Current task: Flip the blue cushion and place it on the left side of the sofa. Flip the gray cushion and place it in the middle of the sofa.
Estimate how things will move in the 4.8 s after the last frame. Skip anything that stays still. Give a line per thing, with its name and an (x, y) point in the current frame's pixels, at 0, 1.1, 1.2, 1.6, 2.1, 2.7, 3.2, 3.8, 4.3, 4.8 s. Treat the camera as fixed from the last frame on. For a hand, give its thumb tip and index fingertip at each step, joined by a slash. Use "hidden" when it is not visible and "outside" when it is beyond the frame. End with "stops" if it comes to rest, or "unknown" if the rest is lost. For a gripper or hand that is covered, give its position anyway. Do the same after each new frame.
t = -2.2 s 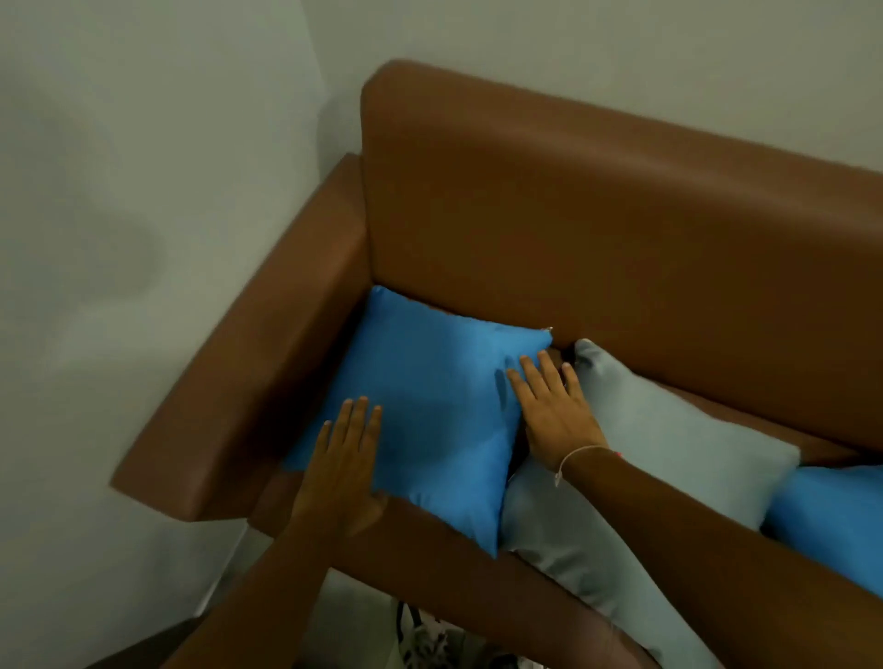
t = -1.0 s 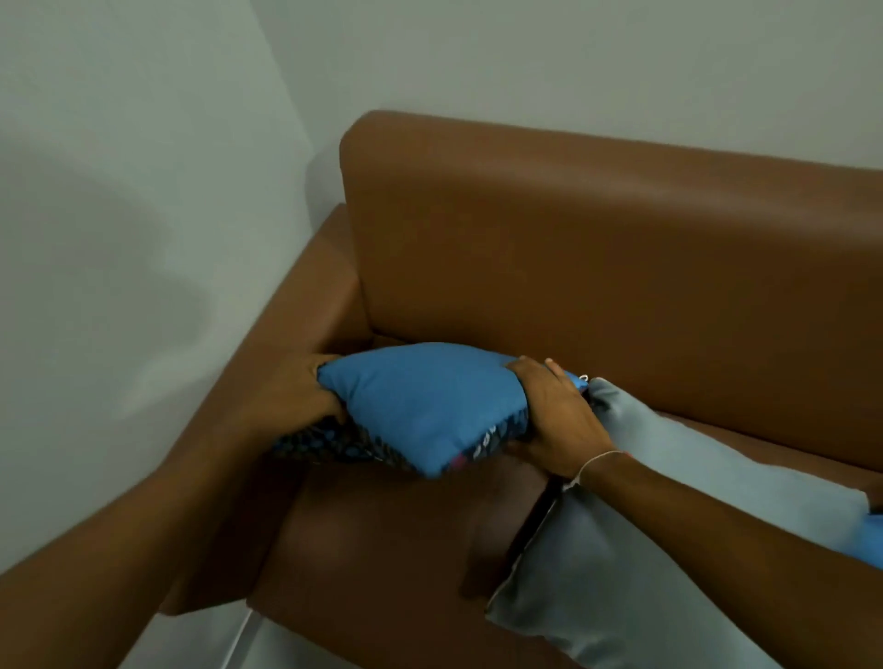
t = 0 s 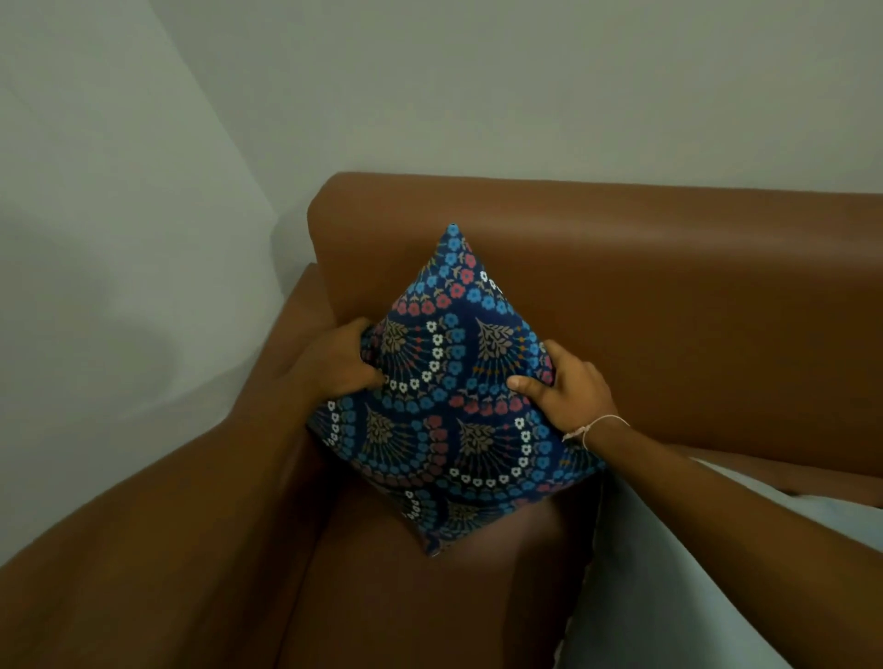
blue cushion with fan pattern: (448, 400) (444, 363) stops
gray cushion with cream floral face: (704, 586) (704, 586) (704, 586) (704, 586) (723, 618) (856, 499) (850, 476) (831, 419) (859, 412) (831, 410)
left hand: (387, 377)/(384, 324) (526, 443)/(516, 358) (606, 516)/(612, 421) outside/(762, 633) outside/(744, 659) (743, 471)/(720, 452) (779, 493)/(753, 416) (763, 394)/(724, 330) (742, 369)/(734, 346) (713, 381)/(703, 356)
right hand: (507, 374)/(522, 355) (665, 419)/(670, 367) (725, 448)/(727, 394) (828, 536)/(819, 488) (781, 512)/(769, 493) outside outside outside outside outside

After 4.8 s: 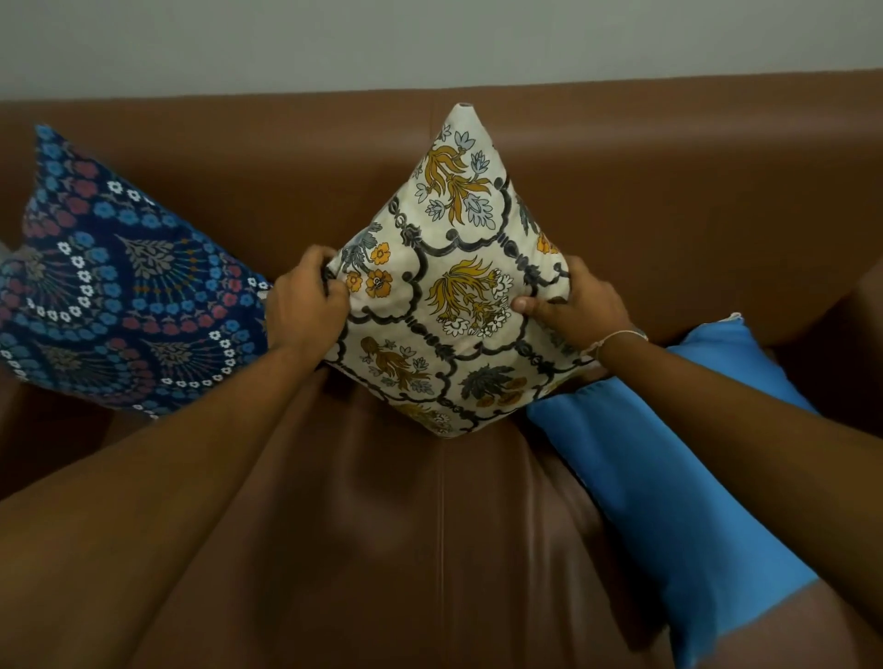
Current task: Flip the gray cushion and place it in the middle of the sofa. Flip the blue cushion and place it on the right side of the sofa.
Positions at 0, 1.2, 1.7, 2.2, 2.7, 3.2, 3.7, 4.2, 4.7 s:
blue cushion with fan pattern: (697, 469) (715, 467) (741, 476) (866, 353) (868, 299) (837, 269) (834, 273) (839, 277) (826, 288)
left hand: (335, 276)/(334, 255) (611, 510)/(661, 462) (664, 489)/(674, 445) (786, 347)/(737, 304) (756, 352)/(710, 288) (748, 307)/(699, 260) (732, 304)/(697, 248) (749, 323)/(680, 231) (752, 299)/(690, 236)
right hand: (511, 301)/(547, 261) (769, 419)/(778, 382) (788, 408)/(776, 388) outside outside outside outside outside outside

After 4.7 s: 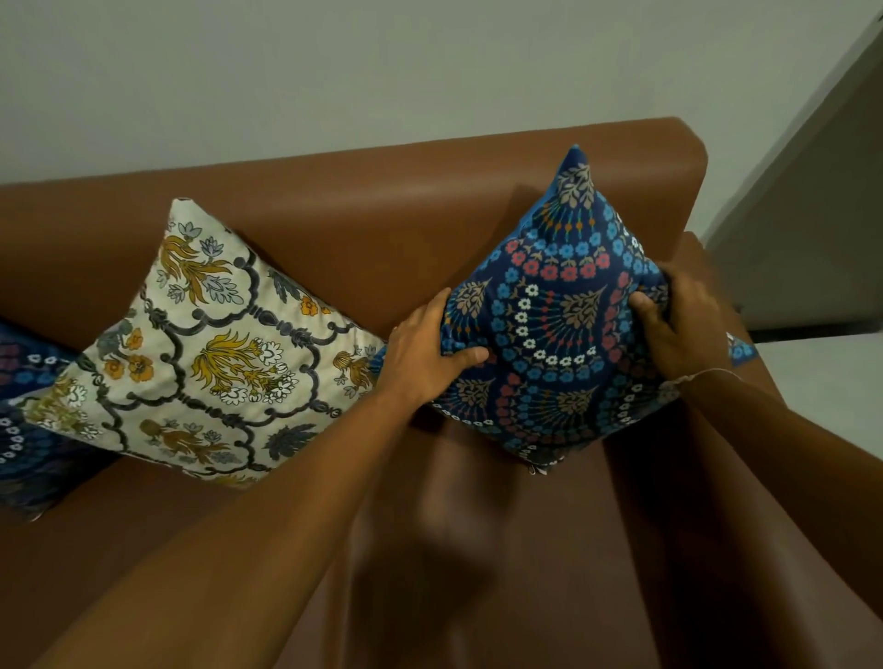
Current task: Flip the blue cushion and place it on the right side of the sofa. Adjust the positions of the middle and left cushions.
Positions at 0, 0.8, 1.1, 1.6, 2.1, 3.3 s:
blue cushion with fan pattern: (30, 441) (30, 441) (30, 441) (30, 441) (30, 441) outside
gray cushion with cream floral face: (214, 359) (222, 372) (199, 372) (186, 365) (194, 359) (194, 359)
blue cushion with fan pattern: (559, 331) (447, 345) (447, 345) (447, 345) (447, 345) hidden
left hand: (489, 347)/(446, 287) (156, 388)/(121, 308) (133, 385)/(119, 335) (120, 374)/(107, 325) outside outside
right hand: (632, 292)/(650, 269) (308, 366)/(325, 310) (270, 361)/(272, 324) (251, 350)/(263, 310) (20, 376)/outside outside

